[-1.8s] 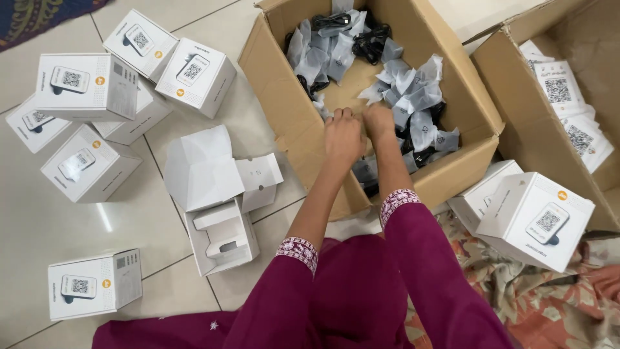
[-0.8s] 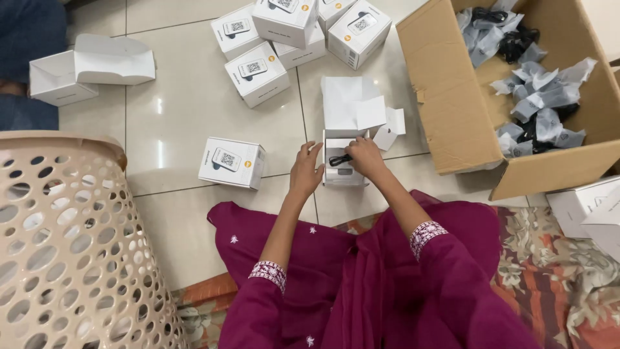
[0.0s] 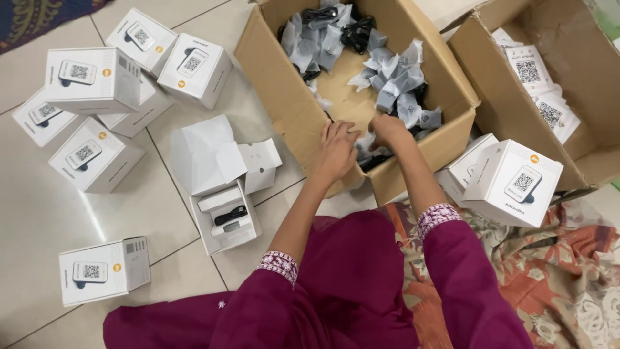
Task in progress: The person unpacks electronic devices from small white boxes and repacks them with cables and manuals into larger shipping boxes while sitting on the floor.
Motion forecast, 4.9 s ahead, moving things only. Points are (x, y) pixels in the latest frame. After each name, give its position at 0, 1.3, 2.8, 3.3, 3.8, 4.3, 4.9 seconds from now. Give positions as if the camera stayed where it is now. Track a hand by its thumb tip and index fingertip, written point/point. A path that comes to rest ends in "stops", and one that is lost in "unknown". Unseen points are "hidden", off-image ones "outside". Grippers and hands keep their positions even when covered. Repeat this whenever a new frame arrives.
plastic-wrapped power adapter: (366, 145) (340, 145) (247, 248) (246, 212) (241, 200) stops
left hand: (353, 151)/(358, 134) (326, 164)/(310, 119) (247, 243)/(249, 236) (232, 216)/(227, 191) (232, 210)/(227, 185) stops
right hand: (370, 146)/(371, 131) (363, 136)/(341, 129) (253, 257)/(242, 239) (256, 226)/(242, 210) (245, 208)/(235, 191) (245, 209)/(234, 192) (249, 200)/(235, 194)

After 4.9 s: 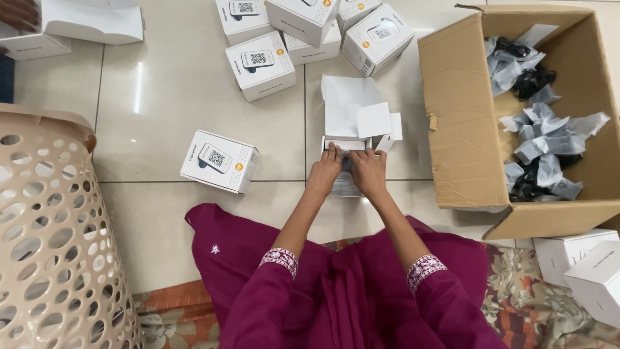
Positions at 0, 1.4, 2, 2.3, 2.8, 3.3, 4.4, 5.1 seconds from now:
white cardboard insert: (380, 126) (389, 120) (342, 186) (345, 228) (349, 215) (364, 210) (350, 165) (339, 165)
left hand: (325, 172)/(336, 146) (337, 162)/(332, 132) (326, 178)/(332, 160) (343, 193)/(343, 171) (335, 197)/(299, 173) (338, 245)/(343, 187) (330, 176)/(333, 125) (310, 168)/(322, 138)
right hand: (354, 170)/(346, 157) (391, 133)/(396, 127) (390, 198)/(388, 169) (357, 229)/(372, 181) (372, 203)/(374, 185) (387, 206)/(384, 196) (378, 177)/(369, 133) (363, 177)/(352, 135)

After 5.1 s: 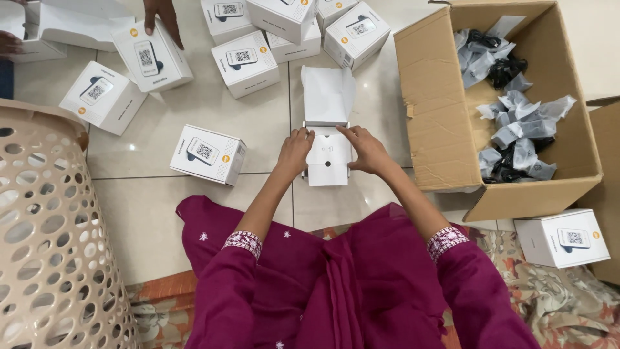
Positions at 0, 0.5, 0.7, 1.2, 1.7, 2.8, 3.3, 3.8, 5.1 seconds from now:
white cardboard insert: (327, 156) (325, 155) (326, 153) (329, 160) (335, 154) (331, 152) (332, 155) (329, 154) (335, 140)
white product box with QR picture: (327, 147) (327, 147) (327, 147) (327, 147) (327, 147) (327, 147) (327, 147) (330, 145) (335, 127)
left hand: (300, 160)/(311, 131) (302, 166)/(308, 133) (303, 166)/(308, 133) (302, 164)/(310, 131) (313, 157)/(312, 140) (311, 152)/(312, 141) (316, 165)/(318, 164) (325, 171)/(306, 149) (320, 97)/(291, 83)
right hand: (350, 167)/(338, 126) (352, 164)/(335, 126) (353, 161)/(337, 126) (352, 166)/(344, 136) (341, 168)/(341, 140) (338, 162)/(335, 146) (344, 166)/(345, 161) (341, 165)/(336, 124) (363, 99)/(368, 91)

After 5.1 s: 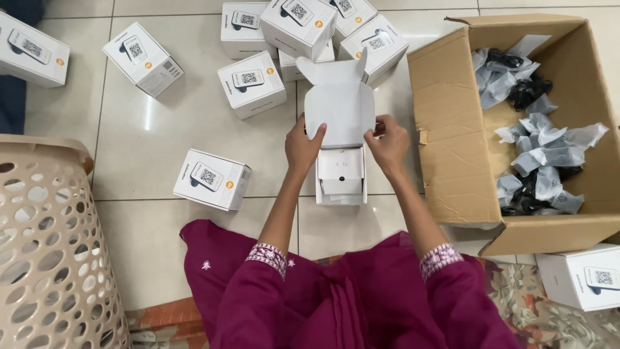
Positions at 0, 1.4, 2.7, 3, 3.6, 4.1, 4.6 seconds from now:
white cardboard insert: (340, 170) hidden hidden hidden hidden hidden (329, 188)
white product box with QR picture: (340, 160) (356, 219) (354, 235) (348, 233) (339, 217) (337, 200) (331, 194)
left hand: (325, 127)/(296, 112) (327, 221)/(326, 214) (340, 248)/(295, 211) (325, 241)/(318, 216) (317, 223)/(312, 197) (312, 195)/(311, 181) (309, 179)/(309, 160)
right hand: (370, 129)/(375, 120) (378, 218)/(380, 218) (362, 257)/(409, 213) (364, 252)/(377, 225) (362, 227)/(371, 200) (359, 214)/(366, 190) (356, 197)/(357, 197)

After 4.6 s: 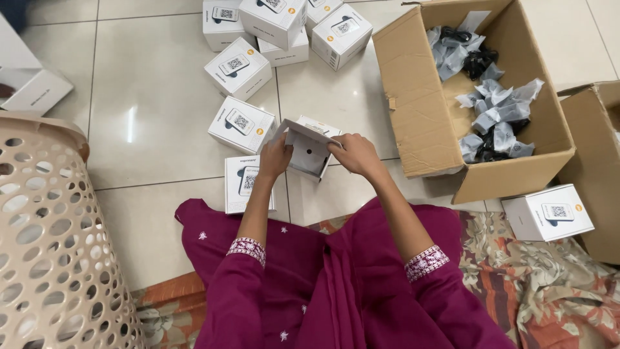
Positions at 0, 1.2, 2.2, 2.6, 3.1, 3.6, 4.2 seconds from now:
white product box with QR picture: (310, 148) (308, 145) (319, 141) (304, 148) (314, 141) (323, 145) (330, 152)
left hand: (290, 147)/(289, 129) (289, 141)/(287, 139) (297, 152)/(300, 139) (304, 174)/(267, 132) (295, 155)/(294, 141) (308, 134)/(291, 131) (318, 155)/(307, 159)
right hand: (332, 146)/(333, 149) (334, 141)/(328, 124) (346, 152)/(349, 135) (335, 171)/(329, 144) (338, 161)/(331, 155) (343, 127)/(344, 113) (344, 148)/(355, 142)

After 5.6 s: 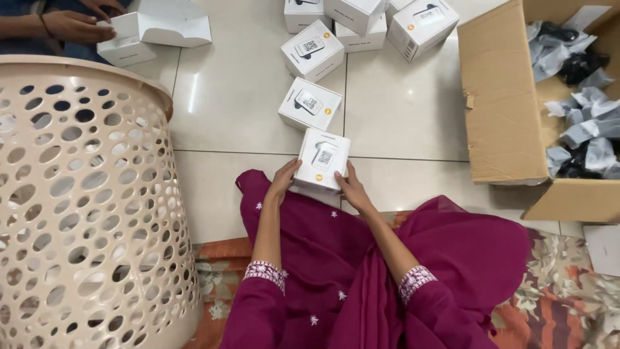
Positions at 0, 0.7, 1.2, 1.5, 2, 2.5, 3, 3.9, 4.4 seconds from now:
white product box with QR picture: (322, 162) (370, 165) (383, 175) (383, 172) (371, 157) (372, 161) (375, 155) (377, 152) (379, 163)
white cardboard insert: hidden hidden hidden hidden hidden hidden (376, 154) (376, 154) (390, 136)
left hand: (300, 161)/(295, 161) (351, 160)/(363, 166) (353, 157)/(356, 162) (367, 159)/(364, 175) (326, 152)/(354, 160) (369, 173)/(336, 156) (363, 179)/(343, 162) (362, 162)/(346, 156) (353, 166)/(351, 158)
right hand: (334, 171)/(343, 161) (387, 193)/(373, 165) (398, 172)/(414, 156) (393, 158)/(402, 137) (373, 200)/(369, 172) (381, 166)/(380, 157) (399, 123)/(397, 112) (401, 106)/(399, 95) (393, 155)/(402, 113)

